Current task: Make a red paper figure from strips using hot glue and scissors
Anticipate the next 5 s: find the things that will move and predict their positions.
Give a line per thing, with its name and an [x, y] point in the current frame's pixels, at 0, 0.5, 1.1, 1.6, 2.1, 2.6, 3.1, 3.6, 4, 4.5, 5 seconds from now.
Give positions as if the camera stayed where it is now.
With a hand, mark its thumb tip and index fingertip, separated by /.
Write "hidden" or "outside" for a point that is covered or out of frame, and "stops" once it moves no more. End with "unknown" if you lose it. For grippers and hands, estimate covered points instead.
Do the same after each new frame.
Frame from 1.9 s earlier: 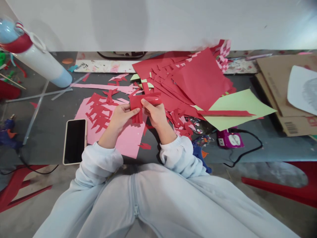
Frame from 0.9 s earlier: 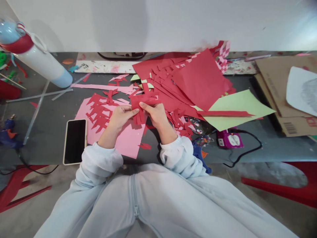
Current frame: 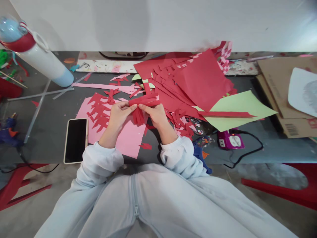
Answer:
left hand: [138, 106]/[134, 108] [140, 109]/[137, 102] [136, 107]/[133, 102] [139, 107]/[133, 109] [137, 104]/[134, 107] [137, 105]/[134, 107] [141, 112]/[132, 117] [144, 111]/[140, 115] [145, 111]/[141, 116] [144, 109]/[140, 118] [139, 105]/[130, 112]
right hand: [138, 104]/[140, 105] [140, 108]/[142, 106] [149, 108]/[144, 111] [143, 103]/[145, 106] [138, 106]/[141, 108] [136, 110]/[147, 114] [138, 105]/[150, 111] [138, 104]/[146, 114] [139, 103]/[147, 114] [140, 101]/[145, 109] [140, 102]/[147, 111]

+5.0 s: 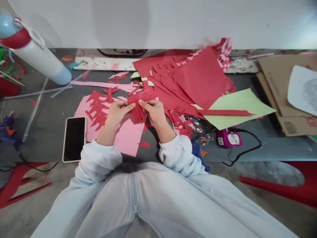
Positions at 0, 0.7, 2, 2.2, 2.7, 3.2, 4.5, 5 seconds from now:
L-shaped woven red paper strips: [138, 105] [139, 104] [133, 163] [136, 171] [134, 175] [134, 169] [134, 155] [135, 148]
left hand: [138, 104]/[128, 111] [140, 107]/[131, 112] [132, 147]/[127, 145] [134, 154]/[129, 151] [132, 154]/[128, 152] [133, 153]/[128, 150] [135, 147]/[132, 147] [127, 150]/[129, 145]
right hand: [138, 100]/[145, 110] [138, 101]/[149, 110] [134, 134]/[143, 135] [137, 132]/[145, 133] [135, 145]/[151, 142] [133, 151]/[145, 148] [144, 148]/[152, 150] [144, 140]/[151, 143]

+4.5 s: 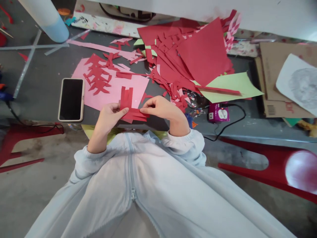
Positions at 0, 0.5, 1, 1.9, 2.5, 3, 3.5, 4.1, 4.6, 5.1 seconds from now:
blue hot glue gun with white label: [189, 121] [189, 121] [189, 121] [189, 121] [189, 121] [189, 121] [188, 119] [197, 124] [194, 123] [189, 118]
left hand: [131, 109]/[128, 111] [123, 114]/[124, 112] [129, 120]/[130, 111] [129, 121]/[132, 110] [126, 121]/[131, 114] [129, 113]/[129, 111] [144, 103]/[142, 101] [160, 117]/[156, 117] [134, 127]/[134, 124] [144, 130]/[144, 118]
right hand: [139, 111]/[146, 115] [139, 108]/[146, 113] [143, 108]/[148, 113] [153, 112]/[153, 113] [154, 118]/[153, 119] [177, 117]/[179, 122] [185, 125]/[192, 120] [192, 129]/[195, 122] [191, 132]/[187, 128] [176, 128]/[186, 134]

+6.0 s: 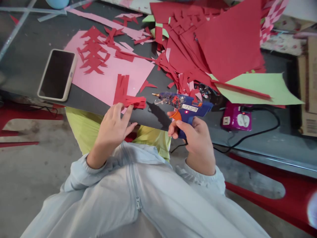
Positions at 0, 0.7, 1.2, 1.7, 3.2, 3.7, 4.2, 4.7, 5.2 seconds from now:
blue hot glue gun with white label: [188, 108] [151, 110] [149, 110] [150, 110] [150, 110] [149, 109] [177, 94] [168, 96] [167, 98]
left hand: [134, 122]/[131, 106] [120, 114]/[121, 100] [118, 114]/[121, 100] [118, 114]/[121, 101] [119, 115]/[122, 101] [119, 115]/[123, 101] [115, 118]/[123, 105] [122, 114]/[125, 107] [121, 116]/[127, 107]
right hand: [174, 122]/[169, 117] [146, 123]/[146, 125] [145, 124]/[148, 130] [146, 124]/[150, 131] [147, 124]/[148, 128] [147, 123]/[148, 126] [167, 109]/[167, 110] [160, 110]/[160, 110] [159, 111]/[158, 113]

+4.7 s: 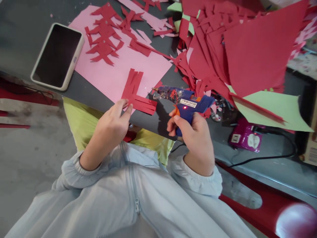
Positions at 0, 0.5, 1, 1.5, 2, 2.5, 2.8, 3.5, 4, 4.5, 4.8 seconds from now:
blue hot glue gun with white label: [187, 104] [183, 106] [183, 105] [182, 106] [181, 107] [181, 108] [181, 108] [180, 108] [181, 108] [184, 107] [187, 106]
left hand: [129, 115]/[133, 106] [127, 116]/[134, 106] [121, 116]/[131, 103] [126, 113]/[131, 106] [128, 115]/[134, 103] [130, 115]/[138, 104] [130, 113]/[135, 98] [128, 116]/[136, 102] [130, 118]/[140, 104] [132, 118]/[148, 106] [132, 120]/[147, 107]

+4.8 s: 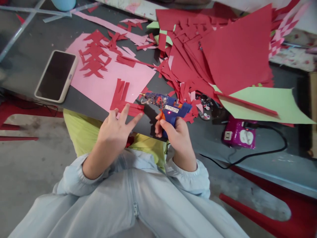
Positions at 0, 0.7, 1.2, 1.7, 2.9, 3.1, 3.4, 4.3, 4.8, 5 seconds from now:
blue hot glue gun with white label: [171, 109] [170, 110] [170, 110] [170, 100] [144, 88] stops
left hand: [124, 125]/[137, 113] [114, 122]/[122, 117] [105, 114]/[117, 108] [109, 116]/[119, 107] [110, 118]/[120, 107] [111, 118]/[121, 106] [112, 117]/[122, 105] stops
right hand: [159, 120]/[157, 120] [158, 121]/[157, 121] [158, 122]/[156, 122] [154, 112]/[152, 112] [132, 100]/[130, 102] stops

